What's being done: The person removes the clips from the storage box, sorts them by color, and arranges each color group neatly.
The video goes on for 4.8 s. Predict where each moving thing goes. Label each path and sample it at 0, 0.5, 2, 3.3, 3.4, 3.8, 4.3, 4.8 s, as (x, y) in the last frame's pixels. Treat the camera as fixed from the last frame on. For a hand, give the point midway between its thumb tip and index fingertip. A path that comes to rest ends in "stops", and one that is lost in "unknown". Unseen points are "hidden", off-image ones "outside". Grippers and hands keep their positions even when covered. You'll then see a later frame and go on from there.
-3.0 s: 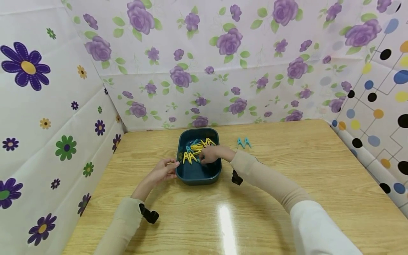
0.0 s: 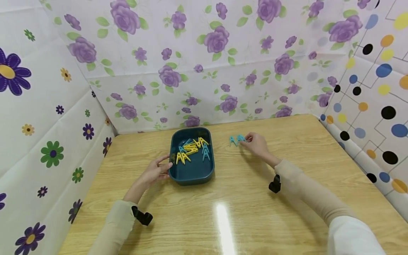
blue clothespin: (241, 138) (251, 138) (245, 139) stops
right hand: (239, 141) (249, 142) (243, 136) (196, 137) (196, 139) (195, 142) (194, 145) (196, 147)

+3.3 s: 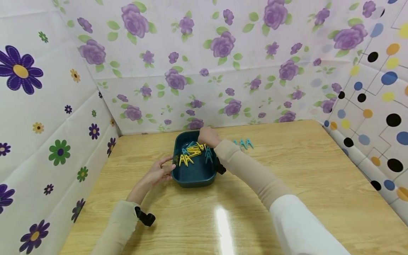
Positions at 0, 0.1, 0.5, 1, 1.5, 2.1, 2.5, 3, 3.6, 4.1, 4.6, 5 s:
blue clothespin: (208, 150) (208, 150) hidden hidden hidden hidden (201, 140) (205, 138) (214, 136) (218, 137) (228, 136) (238, 136)
right hand: (200, 140) (199, 142) (198, 145) (197, 147) (199, 149) (199, 143) (202, 139) (205, 136) (215, 134) (219, 135) (228, 137) (237, 138)

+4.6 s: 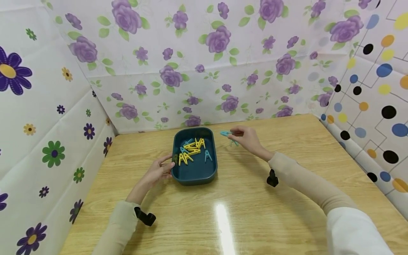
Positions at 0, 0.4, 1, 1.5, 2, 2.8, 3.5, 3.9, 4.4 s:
blue clothespin: (226, 133) (235, 133) (254, 135) stops
right hand: (226, 134) (234, 135) (250, 136) (251, 137) (253, 141) (254, 141) (254, 141) (256, 140) (255, 134)

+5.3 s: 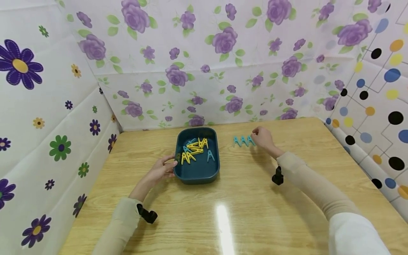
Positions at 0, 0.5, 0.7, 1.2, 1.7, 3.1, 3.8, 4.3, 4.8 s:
blue clothespin: (210, 156) (210, 156) (210, 156) (210, 156) (210, 156) (210, 157) (197, 154) (193, 148) (196, 139)
right hand: (250, 133) (243, 133) (241, 133) (236, 132) (224, 130) (203, 150) (201, 156) (197, 151) (197, 141)

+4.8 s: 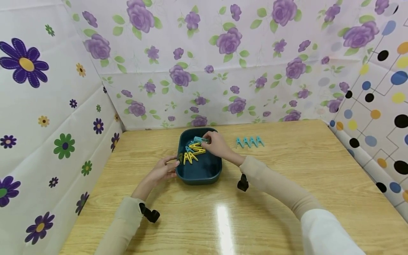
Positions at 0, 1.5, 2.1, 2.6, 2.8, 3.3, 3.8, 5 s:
blue clothespin: (198, 140) (218, 134) (227, 135) (233, 137) (236, 137) (241, 138) (245, 138) (259, 135)
right hand: (200, 141) (217, 136) (224, 136) (231, 139) (234, 139) (239, 140) (243, 140) (256, 137)

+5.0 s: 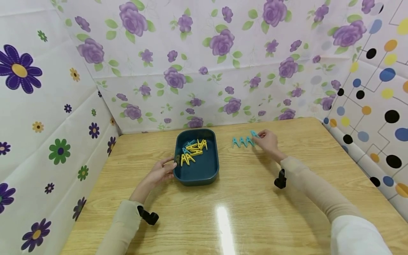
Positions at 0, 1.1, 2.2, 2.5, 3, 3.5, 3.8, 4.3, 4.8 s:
blue clothespin: (255, 135) (261, 136) (262, 139) (262, 140) (262, 139) (262, 139) (262, 139) hidden hidden
right hand: (252, 137) (257, 139) (260, 141) (263, 142) (262, 141) (262, 137) (260, 132) (254, 129) (249, 130)

